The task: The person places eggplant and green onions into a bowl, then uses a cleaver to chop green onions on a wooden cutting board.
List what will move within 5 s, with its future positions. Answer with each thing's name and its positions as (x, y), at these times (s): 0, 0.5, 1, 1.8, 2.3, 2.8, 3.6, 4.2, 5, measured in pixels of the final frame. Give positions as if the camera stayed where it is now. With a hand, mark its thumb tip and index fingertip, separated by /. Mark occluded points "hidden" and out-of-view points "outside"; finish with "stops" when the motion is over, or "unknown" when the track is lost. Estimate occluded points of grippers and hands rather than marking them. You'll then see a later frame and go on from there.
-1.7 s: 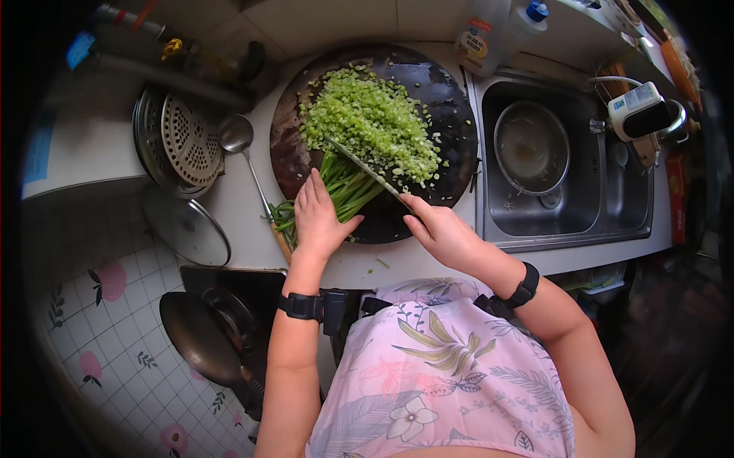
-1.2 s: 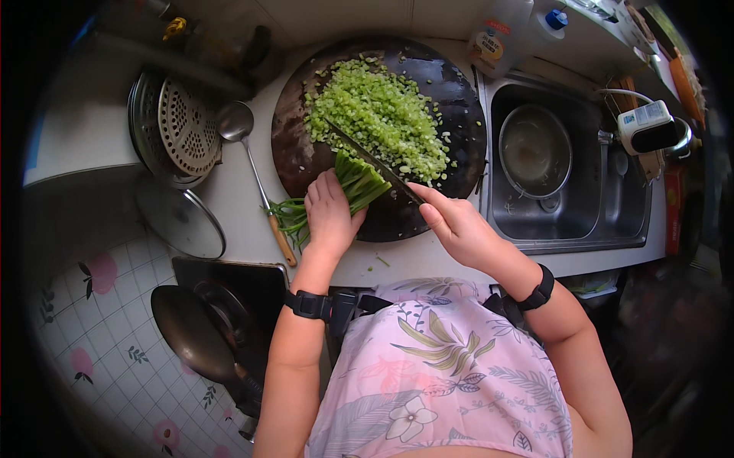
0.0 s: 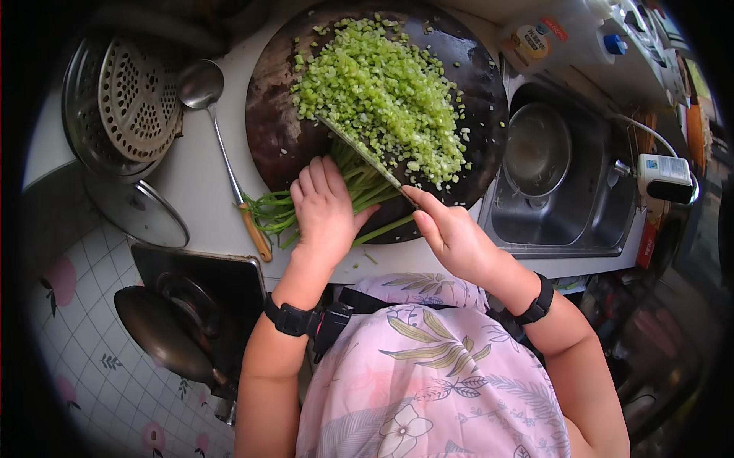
dark steel cleaver: (368, 159) (377, 155) (384, 156) (379, 177) (366, 163) (378, 159) (362, 165) (378, 174) (351, 154)
left hand: (370, 209)/(325, 156) (392, 231)/(333, 159) (366, 203)/(316, 151) stops
right hand: (414, 215)/(409, 192) (423, 203)/(414, 187) (439, 220)/(426, 192) (437, 243)/(427, 209) (411, 217)/(404, 193) (430, 222)/(419, 194) (408, 219)/(401, 194) (432, 238)/(420, 208) (400, 207)/(392, 188)

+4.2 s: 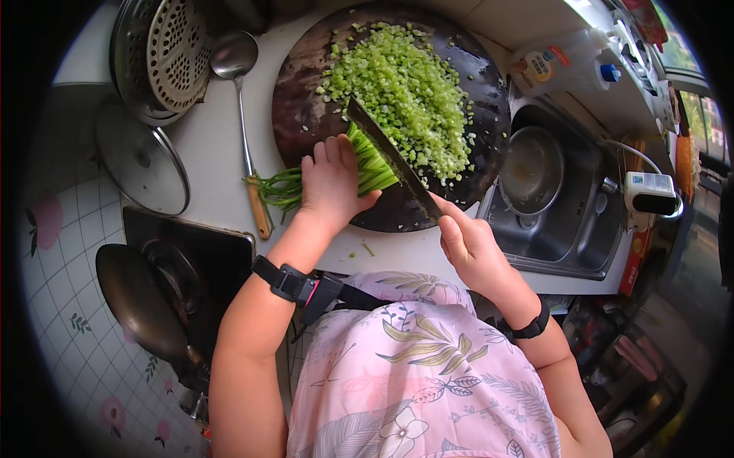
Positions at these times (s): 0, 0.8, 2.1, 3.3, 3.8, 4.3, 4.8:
dark steel cleaver: (393, 158) (370, 138) (384, 160) (384, 164) (379, 142) (383, 165) (362, 138)
right hand: (438, 220)/(428, 196) (410, 190)/(403, 176) (426, 218)/(419, 196) (423, 222)/(416, 199) (422, 204)/(411, 180) (425, 224)/(417, 201) (403, 189)/(396, 174)

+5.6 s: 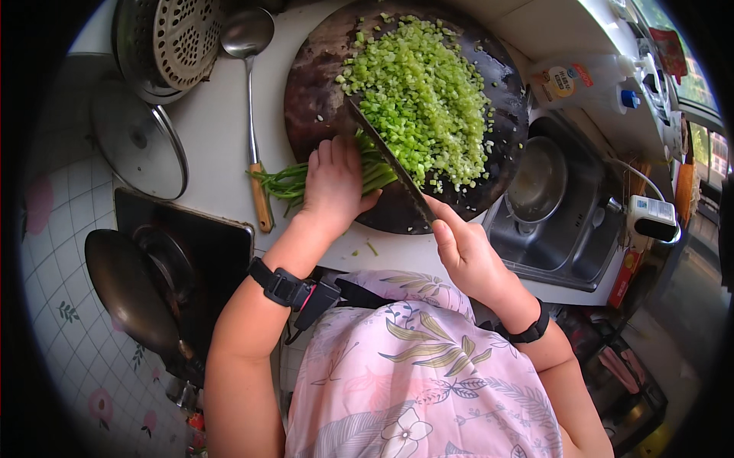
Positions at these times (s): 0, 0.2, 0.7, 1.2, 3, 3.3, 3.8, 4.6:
dark steel cleaver: (392, 161) (373, 139) (399, 130) (402, 129) (406, 142) (395, 128) (412, 151) (413, 141)
bunch of green onion stalks: (339, 173) (340, 173) (355, 165) stops
left hand: (371, 192)/(348, 141) (370, 192)/(349, 140) (381, 181)/(366, 128) (380, 189)/(354, 129) (379, 190)/(358, 138) stops
right hand: (429, 220)/(421, 196) (410, 194)/(406, 177) (440, 182)/(429, 168) (442, 193)/(431, 172) (448, 203)/(438, 185) (435, 181)/(427, 168) (457, 215)/(446, 195) (462, 212)/(447, 193)

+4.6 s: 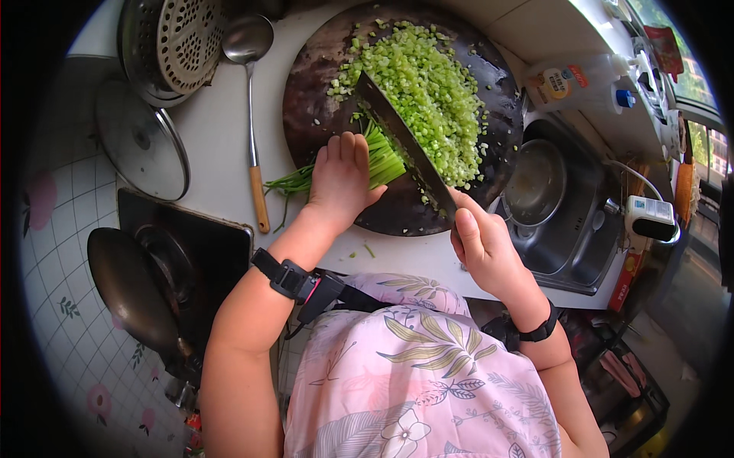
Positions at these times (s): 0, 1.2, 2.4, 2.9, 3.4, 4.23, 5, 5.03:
dark steel cleaver: (406, 143) (401, 154) (397, 165) (397, 163) (380, 137) (377, 140) (395, 160) (394, 159)
left hand: (376, 188)/(356, 137) (377, 188)/(358, 138) (372, 199)/(339, 137) (370, 197)/(341, 143) stops
right hand: (454, 212)/(441, 194) (446, 219)/(436, 201) (443, 230)/(436, 211) (441, 227)/(434, 208) (418, 190)/(412, 182) (417, 196)/(413, 195) (437, 219)/(431, 206) (436, 218)/(430, 206)

